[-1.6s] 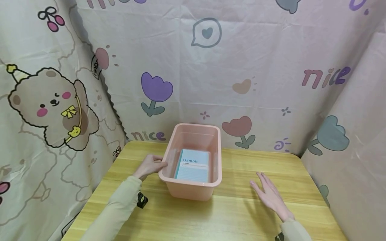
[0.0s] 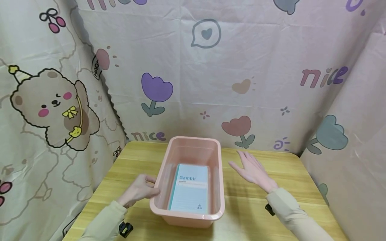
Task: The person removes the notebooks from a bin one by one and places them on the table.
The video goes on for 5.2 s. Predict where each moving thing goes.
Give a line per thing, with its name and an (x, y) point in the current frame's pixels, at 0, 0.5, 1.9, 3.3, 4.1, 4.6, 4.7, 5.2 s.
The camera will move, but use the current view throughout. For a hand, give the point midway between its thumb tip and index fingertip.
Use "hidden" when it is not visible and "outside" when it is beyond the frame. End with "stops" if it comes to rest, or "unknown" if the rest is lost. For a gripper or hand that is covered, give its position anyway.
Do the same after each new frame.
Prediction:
left hand: (154, 191) (153, 195) (154, 199) stops
right hand: (231, 156) (203, 148) (176, 174) (175, 179) (173, 174) (174, 170) stops

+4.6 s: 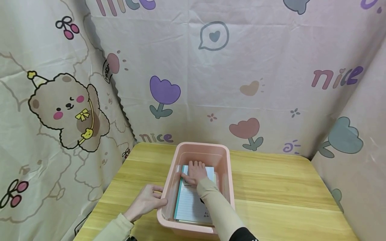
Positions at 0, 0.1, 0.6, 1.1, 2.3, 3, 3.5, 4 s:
blue Gambit notebook: (196, 193) (196, 193) (199, 191) (199, 186) (225, 144) (256, 165) (254, 182) (253, 182)
right hand: (181, 172) (182, 173) (183, 172) (181, 167) (204, 124) (237, 147) (238, 165) (235, 164)

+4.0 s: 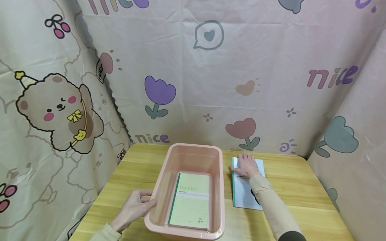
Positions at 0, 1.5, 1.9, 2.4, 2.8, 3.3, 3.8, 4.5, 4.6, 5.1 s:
right hand: (232, 165) (225, 142) (209, 141) (183, 148) (174, 160) (174, 172) (175, 183) stops

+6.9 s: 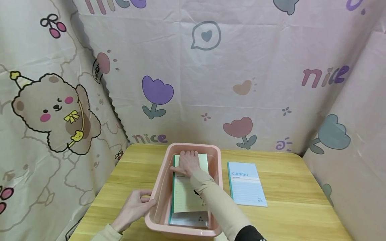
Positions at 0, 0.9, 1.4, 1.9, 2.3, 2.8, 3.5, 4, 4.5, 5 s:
green Gambit notebook: (191, 183) (195, 162) (230, 154) (275, 171) (286, 181) (287, 184) (283, 189) stops
right hand: (172, 165) (175, 141) (208, 134) (255, 152) (268, 162) (269, 166) (263, 162) (249, 156) (224, 149) (188, 153)

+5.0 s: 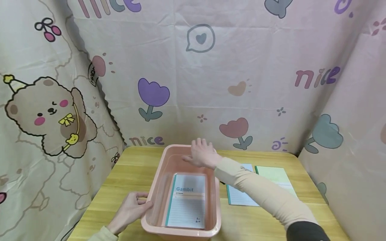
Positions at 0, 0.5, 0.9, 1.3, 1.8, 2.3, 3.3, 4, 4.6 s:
blue Gambit notebook: (186, 200) (186, 200) (186, 200) (186, 200) (187, 200) (186, 199) (187, 195) (188, 191) (186, 179)
right hand: (185, 154) (170, 161) (173, 171) (173, 183) (172, 186) (172, 184) (172, 180) (171, 175) (167, 159)

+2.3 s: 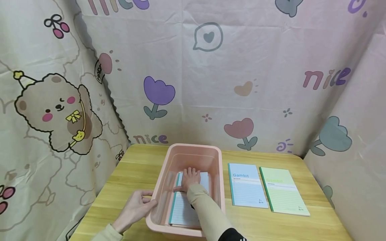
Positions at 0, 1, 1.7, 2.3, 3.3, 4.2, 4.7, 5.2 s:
blue Gambit notebook: (191, 198) (191, 195) (193, 191) (192, 178) (238, 164) (259, 212) (254, 212) (253, 212)
right hand: (176, 183) (176, 179) (175, 174) (172, 158) (218, 141) (239, 187) (234, 188) (233, 187)

